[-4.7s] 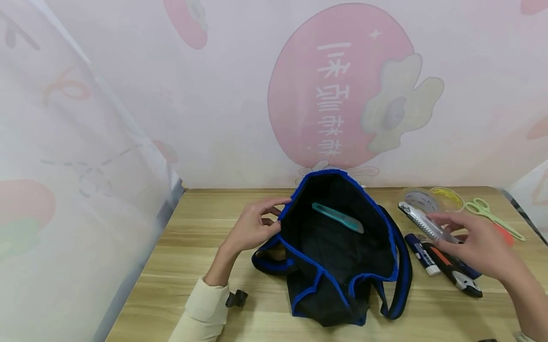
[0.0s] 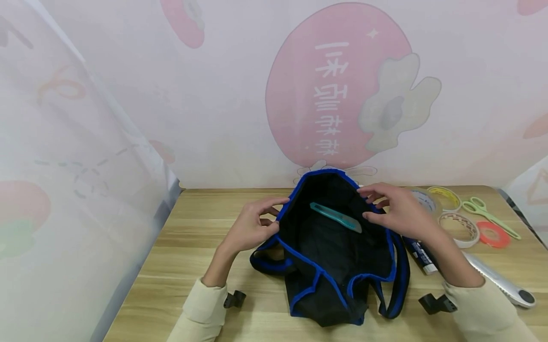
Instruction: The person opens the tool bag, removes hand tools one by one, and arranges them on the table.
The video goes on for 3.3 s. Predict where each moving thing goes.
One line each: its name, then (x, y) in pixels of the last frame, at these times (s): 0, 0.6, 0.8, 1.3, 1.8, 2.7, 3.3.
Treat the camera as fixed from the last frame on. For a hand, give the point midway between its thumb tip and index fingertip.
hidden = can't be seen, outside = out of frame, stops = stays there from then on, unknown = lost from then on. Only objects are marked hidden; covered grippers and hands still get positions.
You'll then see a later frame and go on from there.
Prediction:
teal utility knife: (336, 218) (336, 218) (336, 218) (336, 218) (333, 215) (328, 236) hidden
right hand: (349, 203) (335, 203) (329, 205) (318, 211) (313, 215) (309, 229) unknown

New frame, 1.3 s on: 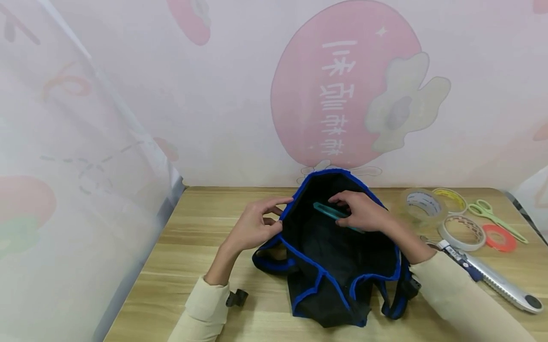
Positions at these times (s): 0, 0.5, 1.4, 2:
teal utility knife: (338, 217) (337, 216) (331, 236) hidden
right hand: (322, 211) (316, 215) (312, 229) unknown

